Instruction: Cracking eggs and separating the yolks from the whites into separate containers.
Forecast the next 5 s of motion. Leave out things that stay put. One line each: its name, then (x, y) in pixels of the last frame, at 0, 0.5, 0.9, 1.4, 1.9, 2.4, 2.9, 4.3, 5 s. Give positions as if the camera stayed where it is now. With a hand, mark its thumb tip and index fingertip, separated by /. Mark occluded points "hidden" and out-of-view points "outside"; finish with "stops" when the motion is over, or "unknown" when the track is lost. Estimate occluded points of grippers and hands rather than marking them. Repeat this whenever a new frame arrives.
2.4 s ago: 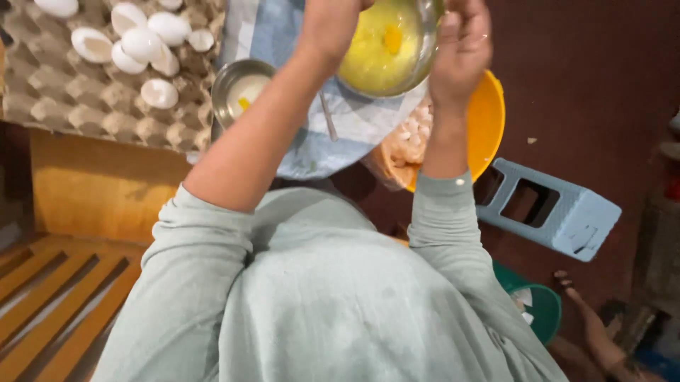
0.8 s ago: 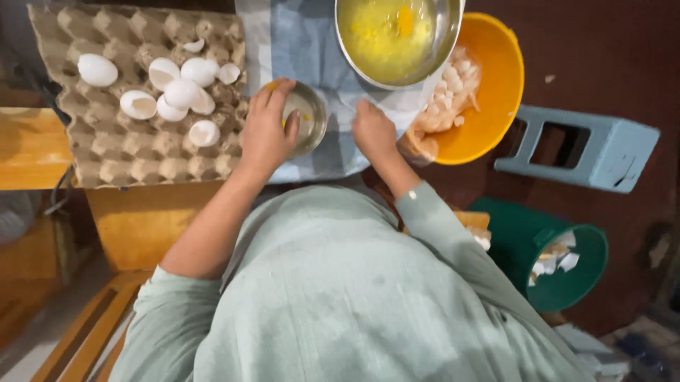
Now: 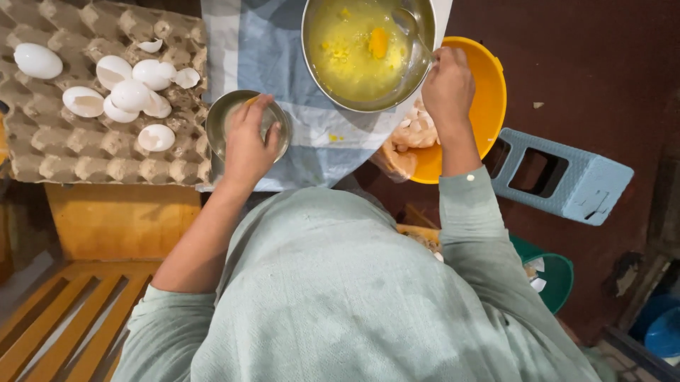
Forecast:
metal spoon: (419, 39) (394, 41) (295, 128) (309, 126) (299, 130) (298, 135) (288, 141) stops
white eggshell: (38, 60) (38, 60) (38, 60) (38, 60) (38, 60) (57, 48) hidden (283, 151) (292, 145)
left hand: (273, 125)/(271, 99) (269, 129)/(266, 101) (243, 134)/(230, 105) (247, 137)/(244, 117) (218, 127)/(226, 107) (62, 40)/(36, 30) (40, 74)/(43, 41) (288, 181)/(307, 177) (269, 178)/(285, 168)
right hand: (440, 65)/(435, 56) (420, 70)/(413, 65) (328, 131)/(317, 128) (327, 124)/(319, 116) (307, 140)/(300, 123) (303, 154)/(297, 141) (295, 156)/(290, 144) (301, 151)/(297, 138) (304, 147)/(300, 134)

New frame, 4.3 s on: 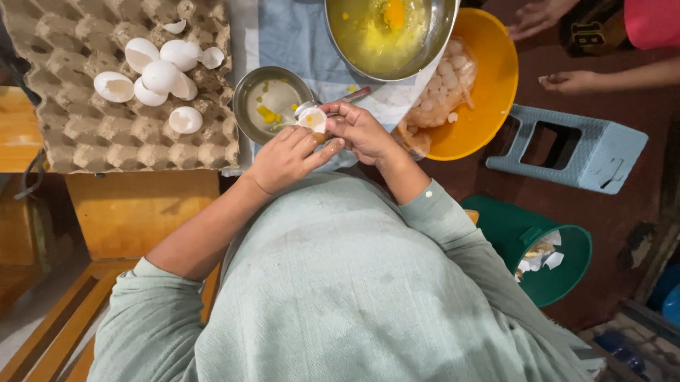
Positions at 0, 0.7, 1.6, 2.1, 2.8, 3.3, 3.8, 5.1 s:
white eggshell: (311, 120) (316, 118) (326, 103) (331, 80) (317, 44) (253, 37) hidden hidden
left hand: (321, 147)/(339, 142) (302, 145)/(316, 136) (213, 116)/(207, 96) (202, 113)/(192, 89) (207, 125)/(199, 102) (153, 108)/(132, 85) (190, 140)/(177, 117) (273, 141)/(257, 136)
right hand: (326, 122)/(320, 110) (328, 119)/(322, 107) (335, 105)/(335, 93) (337, 85)/(342, 69) (326, 44)/(324, 33) (264, 34)/(259, 26) (280, 39)/(271, 12) (337, 94)/(340, 91)

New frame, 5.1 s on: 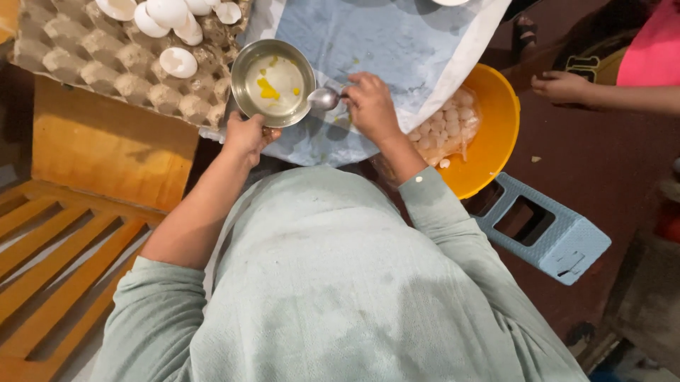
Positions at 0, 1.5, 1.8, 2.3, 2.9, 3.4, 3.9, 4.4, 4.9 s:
metal spoon: (339, 98) (381, 47) (380, 32) (383, 26) (379, 42) (379, 55) (376, 69) (365, 84) (374, 66)
small steel bowl: (273, 84) (323, 41) (322, 36) (343, 36) (359, 57) (364, 57) (361, 57) (356, 56) (346, 47)
left hand: (262, 119)/(249, 110) (298, 68)/(292, 61) (293, 60)/(288, 51) (313, 60)/(305, 44) (324, 70)/(319, 54) (327, 67)/(323, 51) (326, 67)/(321, 50) (322, 66)/(316, 48) (318, 58)/(307, 47)
right hand: (341, 97)/(344, 96) (393, 59)/(384, 48) (394, 57)/(388, 38) (415, 61)/(399, 33) (416, 69)/(395, 46) (414, 75)/(398, 58) (410, 85)/(391, 69) (392, 96)/(374, 86) (402, 80)/(386, 71)

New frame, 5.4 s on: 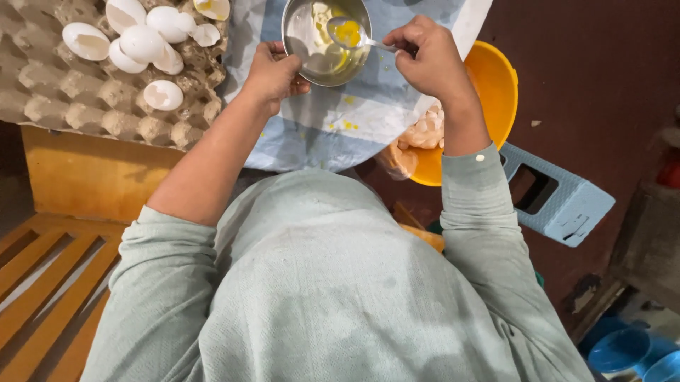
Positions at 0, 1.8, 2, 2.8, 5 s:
metal spoon: (369, 41) hidden hidden (379, 72) (369, 98)
small steel bowl: (327, 39) (311, 30) (313, 30) (343, 64) hidden
left hand: (298, 61)/(287, 51) (282, 58)/(272, 46) (283, 57)/(274, 47) (309, 87)/(301, 72) outside

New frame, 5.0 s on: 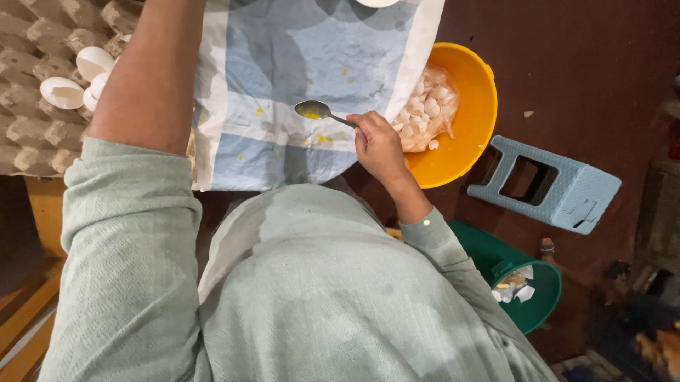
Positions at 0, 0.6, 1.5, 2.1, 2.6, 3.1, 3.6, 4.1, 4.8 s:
metal spoon: (331, 116) (330, 120) (325, 126) (315, 127) (319, 125) (319, 125) (318, 125) (315, 124) (310, 116)
left hand: outside (189, 56)/(197, 62) unknown
right hand: (358, 129)/(346, 121) (355, 131)/(343, 124) (350, 138)/(339, 129) (337, 139)/(329, 127) (341, 138)/(334, 126) (341, 137)/(333, 126) (339, 138)/(331, 126) (336, 137)/(328, 126) (334, 130)/(324, 116)

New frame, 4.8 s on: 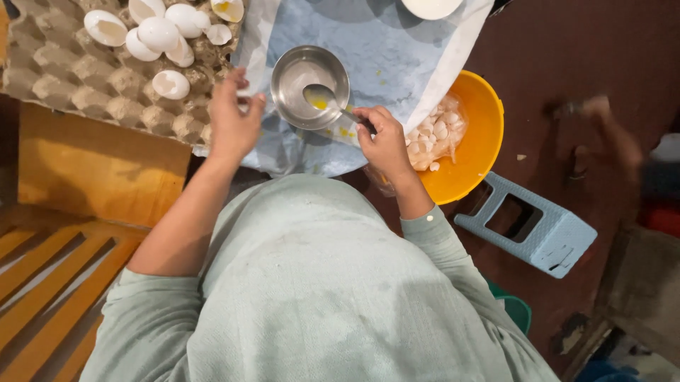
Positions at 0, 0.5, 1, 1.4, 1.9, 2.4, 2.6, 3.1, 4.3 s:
metal spoon: (340, 108) (357, 79) (358, 83) stops
left hand: (263, 95)/(243, 69) (187, 46)/(161, 9) unknown
right hand: (360, 126)/(354, 111) (384, 95)/(375, 88) (382, 88)/(374, 86) (377, 89)/(371, 81) (374, 96)/(376, 77) (374, 129)/(380, 110) (372, 132)/(378, 115) (373, 133)/(378, 116) (370, 140)/(377, 123)

